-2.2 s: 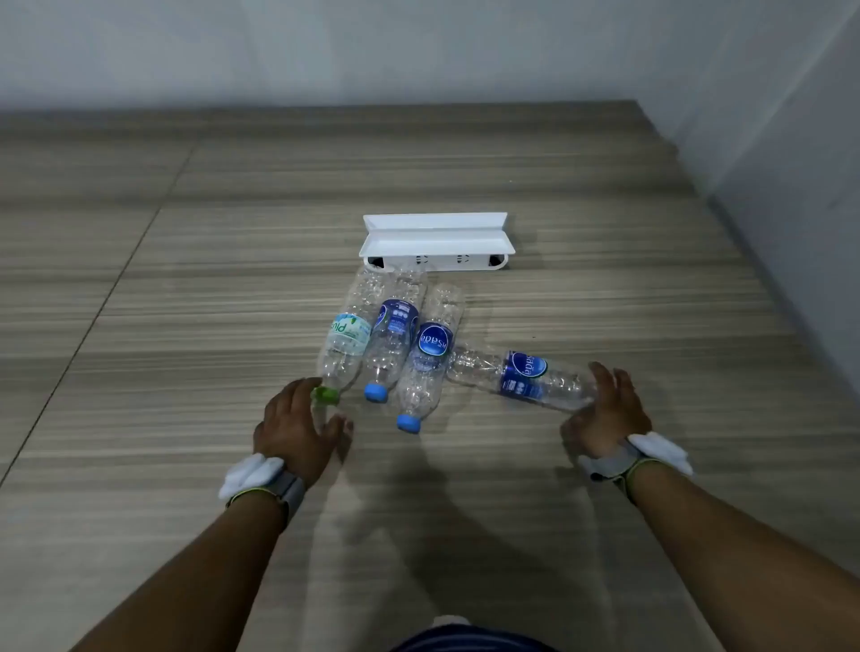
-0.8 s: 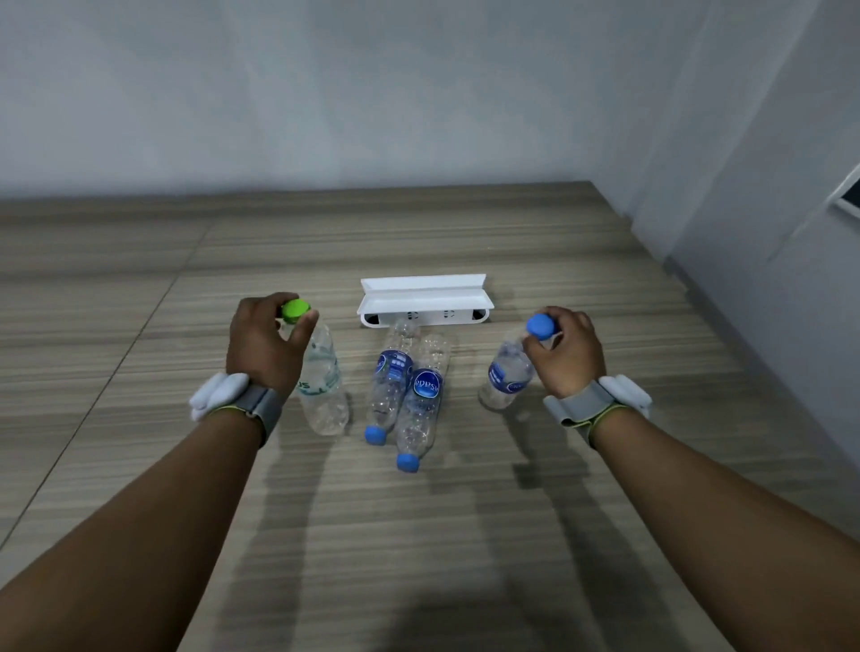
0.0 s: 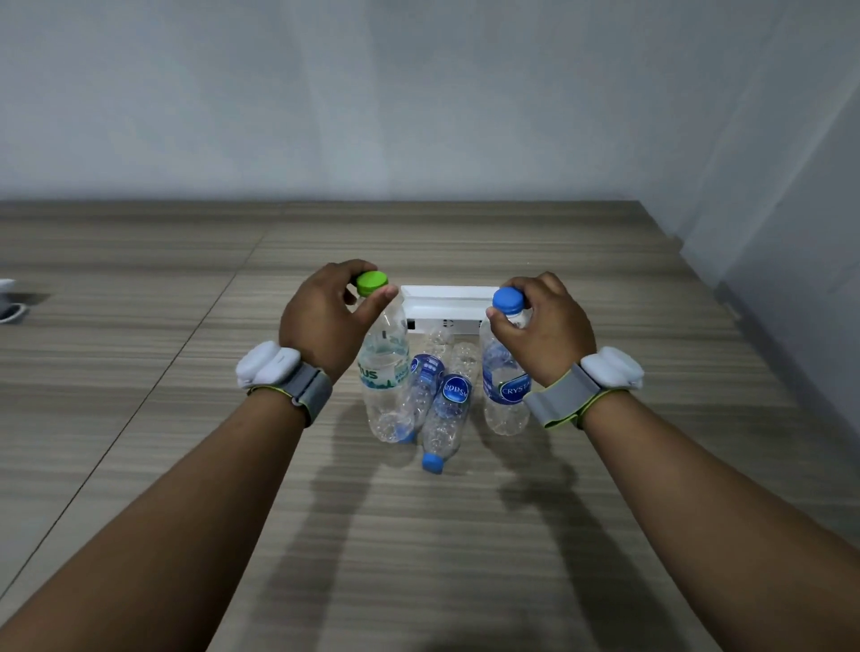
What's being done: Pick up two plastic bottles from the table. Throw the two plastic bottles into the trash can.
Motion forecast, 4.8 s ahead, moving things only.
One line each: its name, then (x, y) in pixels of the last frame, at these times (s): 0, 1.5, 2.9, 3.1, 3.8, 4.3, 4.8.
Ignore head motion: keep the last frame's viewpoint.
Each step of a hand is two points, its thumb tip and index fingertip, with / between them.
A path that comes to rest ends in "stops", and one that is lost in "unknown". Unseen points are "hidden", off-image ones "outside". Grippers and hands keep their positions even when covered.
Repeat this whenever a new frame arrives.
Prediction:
clear bottle with green cap: (384, 363) outside outside outside outside outside outside
clear bottle with blue cap: (507, 368) outside outside outside outside outside outside
right hand: (489, 310)/(500, 292) outside outside outside outside outside outside

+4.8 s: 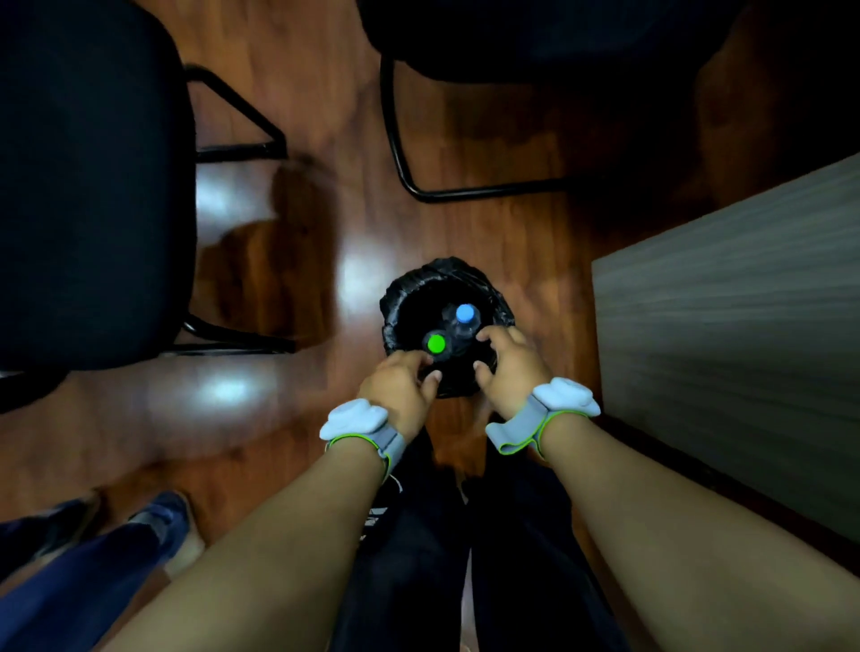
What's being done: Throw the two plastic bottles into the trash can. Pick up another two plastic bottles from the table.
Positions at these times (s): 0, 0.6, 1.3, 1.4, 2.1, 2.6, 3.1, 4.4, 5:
left hand: (437, 373)/(430, 360) outside unknown
right hand: (475, 364)/(476, 339) outside unknown

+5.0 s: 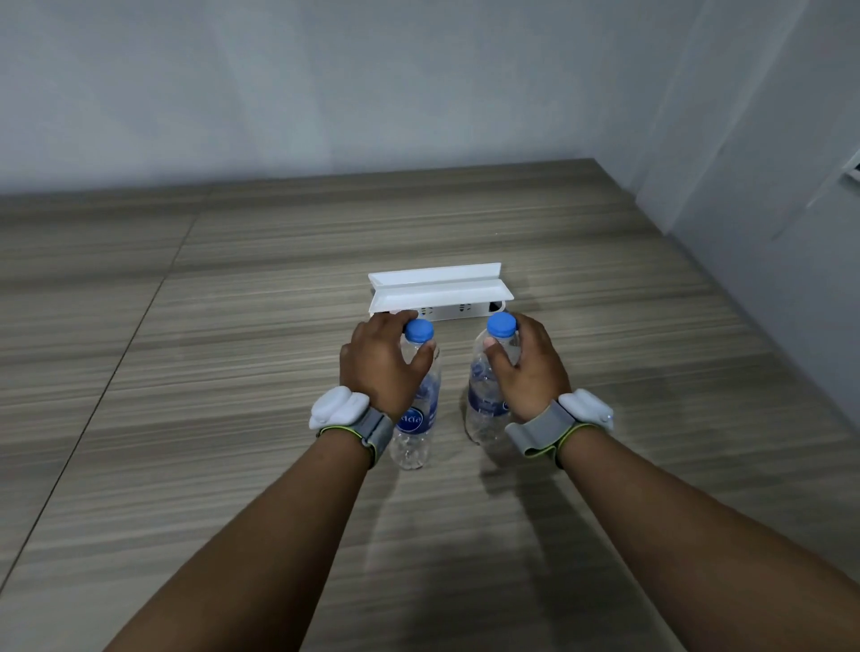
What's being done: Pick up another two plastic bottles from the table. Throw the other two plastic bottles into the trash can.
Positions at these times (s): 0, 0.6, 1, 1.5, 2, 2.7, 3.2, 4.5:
clear bottle with blue cap: (417, 398) (412, 398) (416, 403) (383, 459) outside hidden hidden outside
clear bottle with blue cap: (490, 383) (490, 381) (504, 385) (474, 408) (333, 598) hidden hidden outside
left hand: (431, 341)/(414, 314) (422, 345)/(406, 328) (426, 354)/(407, 342) (387, 414)/(356, 401) outside unknown
right hand: (490, 339)/(501, 317) (488, 343)/(493, 308) (503, 349)/(506, 317) (466, 372)/(457, 340) (295, 566)/(271, 527) unknown

